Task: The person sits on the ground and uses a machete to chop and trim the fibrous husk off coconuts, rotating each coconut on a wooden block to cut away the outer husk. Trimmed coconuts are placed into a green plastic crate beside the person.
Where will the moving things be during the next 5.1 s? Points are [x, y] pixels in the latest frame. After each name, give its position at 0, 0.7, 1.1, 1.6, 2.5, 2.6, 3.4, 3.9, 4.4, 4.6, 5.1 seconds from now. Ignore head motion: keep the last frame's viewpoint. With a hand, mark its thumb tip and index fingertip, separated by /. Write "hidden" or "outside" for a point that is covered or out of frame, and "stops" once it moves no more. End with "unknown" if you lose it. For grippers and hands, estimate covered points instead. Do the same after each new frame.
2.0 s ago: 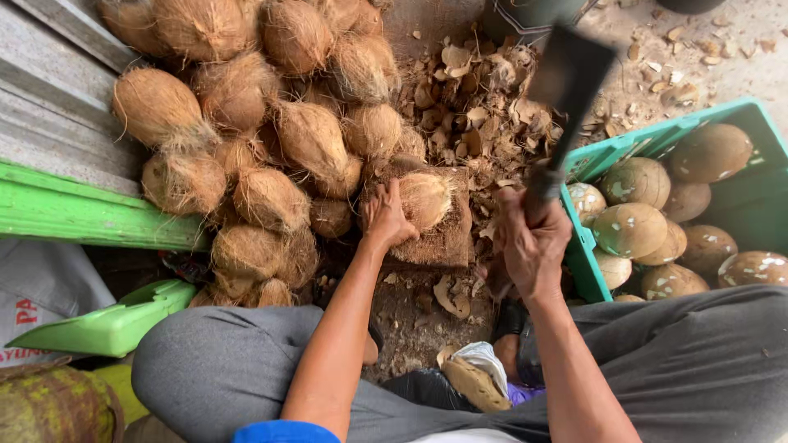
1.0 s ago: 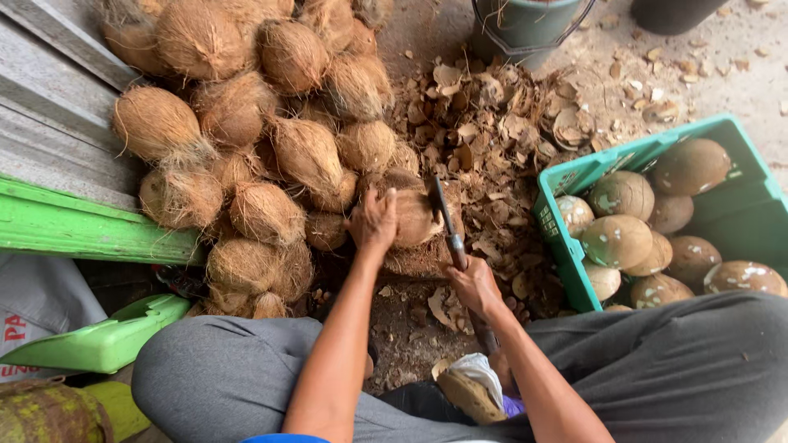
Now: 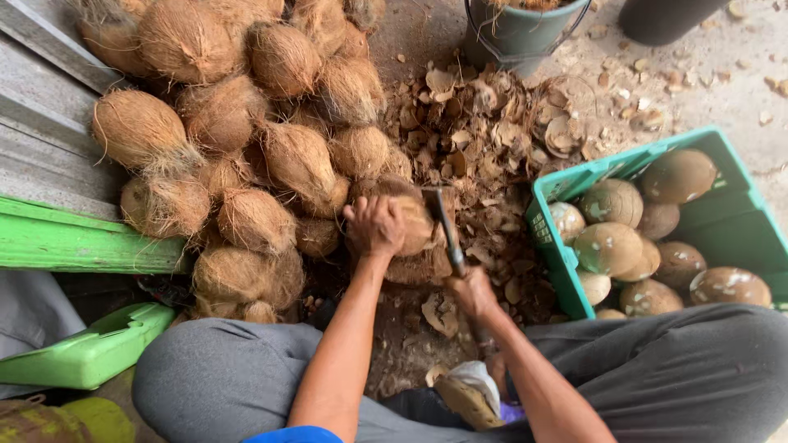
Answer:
machete with wooden handle: [456, 255] [457, 251] [486, 204] [503, 216] [443, 257] [441, 254] [501, 220] [496, 229] [471, 237] [444, 261] [466, 252]
left hand: [391, 197]/[389, 211] [405, 212]/[390, 191] [379, 202]/[374, 223] [376, 203]/[369, 223] [406, 220]/[375, 210] [409, 230]/[378, 208] [387, 218]/[355, 225] [391, 221]/[356, 227] [392, 224]/[357, 229] [394, 217]/[353, 219] [412, 225]/[373, 206]
right hand: [439, 274]/[445, 282] [443, 276]/[457, 288] [465, 237]/[472, 255] [466, 242]/[465, 261] [427, 280]/[429, 293] [425, 274]/[437, 297] [463, 245]/[466, 264] [451, 253]/[456, 274] [439, 264]/[447, 280] [432, 284]/[441, 297] [454, 256]/[472, 217]

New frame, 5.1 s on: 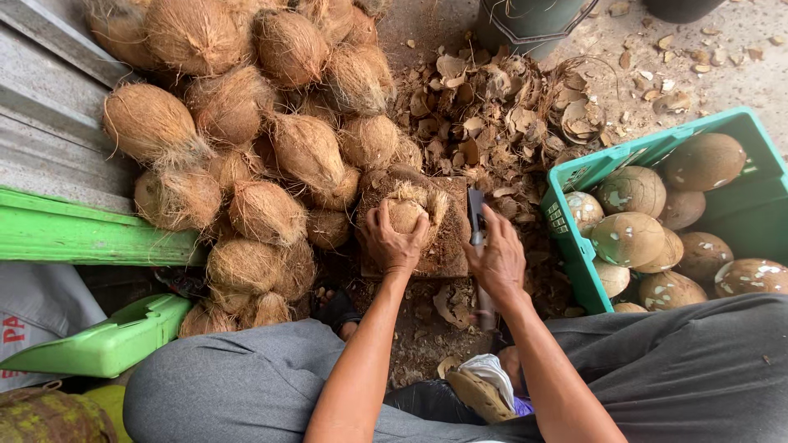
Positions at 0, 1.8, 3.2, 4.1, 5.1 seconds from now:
machete with wooden handle: [478, 244] [481, 248] [481, 249] [455, 255] [451, 258]
left hand: [422, 217]/[383, 197] [434, 224]/[400, 198] [429, 228]/[381, 206] [393, 204]/[387, 217] [385, 207]/[385, 217]
right hand: [466, 248]/[484, 207] [560, 22]/outside [472, 274]/[491, 261] [454, 268]/[452, 269] [445, 285]/[453, 292]

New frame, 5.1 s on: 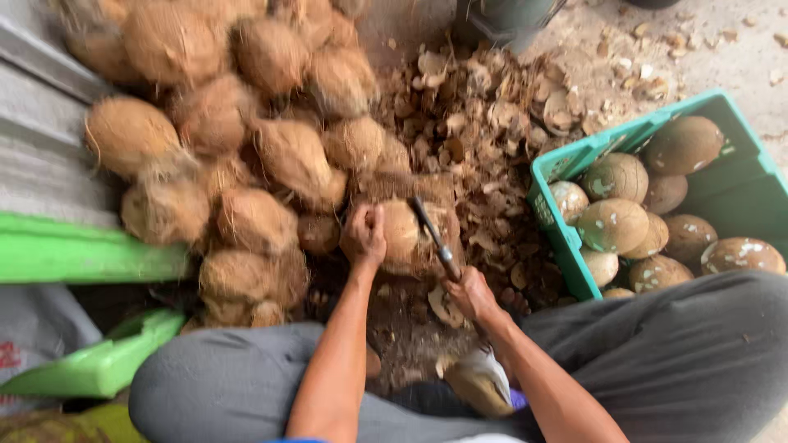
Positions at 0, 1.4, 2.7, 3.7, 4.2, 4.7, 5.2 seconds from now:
machete with wooden handle: [445, 255] [451, 254] [476, 217] [467, 227] stops
brown fibrous coconut: [399, 231] [401, 226] [391, 224] [383, 220] stops
left hand: [375, 207]/[376, 218] [402, 201]/[370, 195] [402, 208]/[368, 206] [405, 224]/[383, 199] [401, 216]/[373, 188] [392, 212]/[371, 195] [399, 218]/[364, 187]
right hand: [440, 281]/[449, 288] [443, 276]/[446, 286] [464, 246]/[466, 255] [410, 223]/[398, 194] [407, 231]/[418, 228] [392, 256]/[413, 249] [403, 238]/[403, 220]

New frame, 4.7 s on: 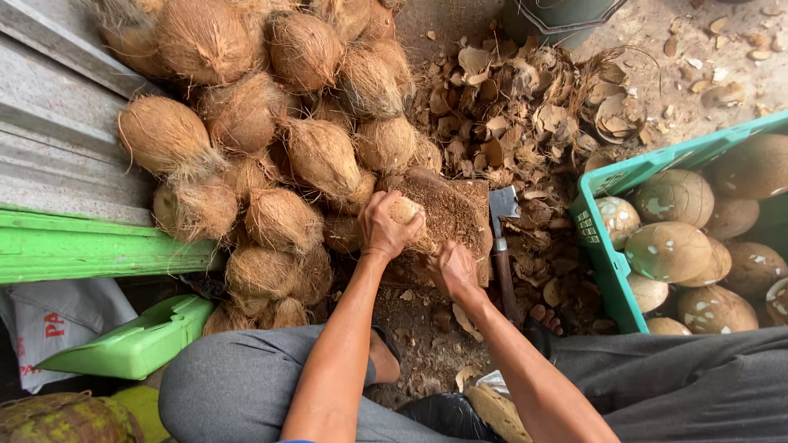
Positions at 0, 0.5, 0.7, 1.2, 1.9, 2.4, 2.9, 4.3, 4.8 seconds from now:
brown fibrous coconut: [404, 219] [405, 217] [403, 218] [403, 222] [398, 227] [392, 228] [398, 228] [394, 229] [389, 229]
clump of coconut husk fiber: hidden hidden hidden hidden hidden [408, 266] [421, 260] outside hidden
left hand: [420, 212]/[399, 193] [426, 219]/[392, 184] [424, 236]/[393, 181] [420, 235]/[393, 204] [417, 232]/[401, 209] [408, 210]/[392, 206] [418, 235]/[393, 195] [407, 203]/[371, 199] [403, 207]/[371, 195]
right hand: [417, 257]/[439, 251] [429, 240]/[431, 221] [427, 233]/[432, 221] [435, 239]/[430, 239] [422, 247]/[425, 254] [421, 273]/[421, 276] [429, 267]/[433, 264] [614, 36]/outside [480, 279]/[504, 263]

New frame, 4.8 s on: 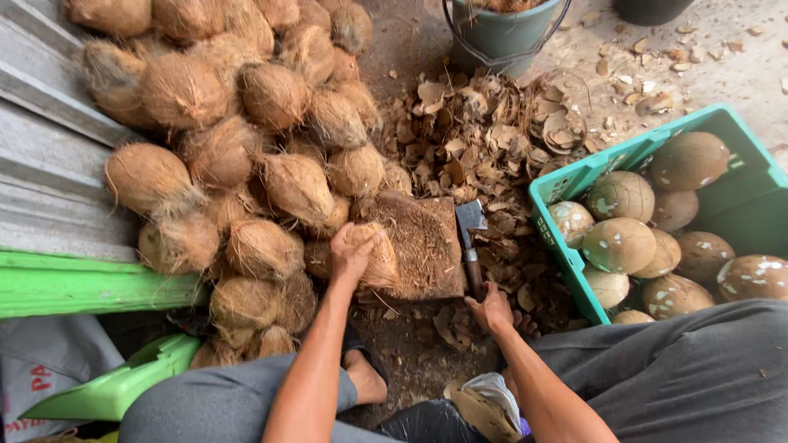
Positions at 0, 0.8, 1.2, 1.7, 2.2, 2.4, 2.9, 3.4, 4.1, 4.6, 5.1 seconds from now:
machete with wooden handle: [470, 255] [486, 204] [458, 274] [459, 271] [502, 239] [455, 273] [446, 271] [451, 273] [453, 279] [493, 240] [441, 265]
brown fibrous coconut: [371, 255] [397, 248] [400, 247] [403, 250] [407, 252] [404, 252] [395, 245] [398, 246] [403, 253] [406, 254] [395, 240]
left hand: [381, 232]/[351, 224] [381, 220]/[379, 232] [384, 220]/[382, 235] [391, 224]/[390, 237] [397, 229]/[391, 241] [401, 224]/[395, 234] [383, 212]/[385, 230] [391, 222]/[385, 230] [395, 227]/[394, 229] [399, 232]/[396, 229] [384, 214]/[376, 217]
right hand: [464, 297]/[486, 279] [484, 251]/[487, 230] [457, 297]/[461, 301] [460, 287]/[460, 290] [478, 276]/[477, 279] [448, 298]/[463, 307] [438, 292]/[450, 297] [444, 295]/[449, 304] [445, 288]/[452, 297] [468, 276]/[472, 289] [434, 288]/[449, 298]

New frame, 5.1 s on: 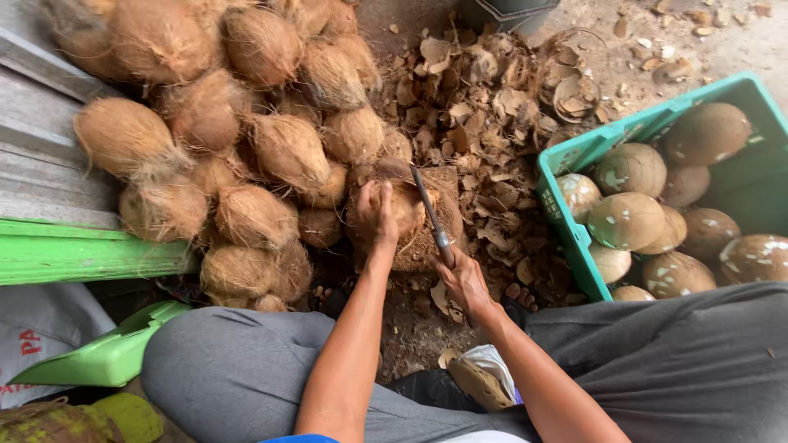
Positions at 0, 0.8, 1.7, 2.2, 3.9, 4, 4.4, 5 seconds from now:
machete with wooden handle: [441, 237] [507, 208] [481, 212] [478, 219] [486, 226] stops
left hand: [383, 183]/[374, 186] [387, 184]/[391, 191] [388, 187]/[393, 199] [379, 188]/[382, 196] [378, 193]/[385, 199] [378, 192]/[386, 199] [377, 191]/[381, 197] [373, 198]/[375, 202]
right hand: [432, 260]/[447, 270] [479, 239]/[479, 246] [461, 234]/[466, 253] [453, 243]/[458, 261] unknown

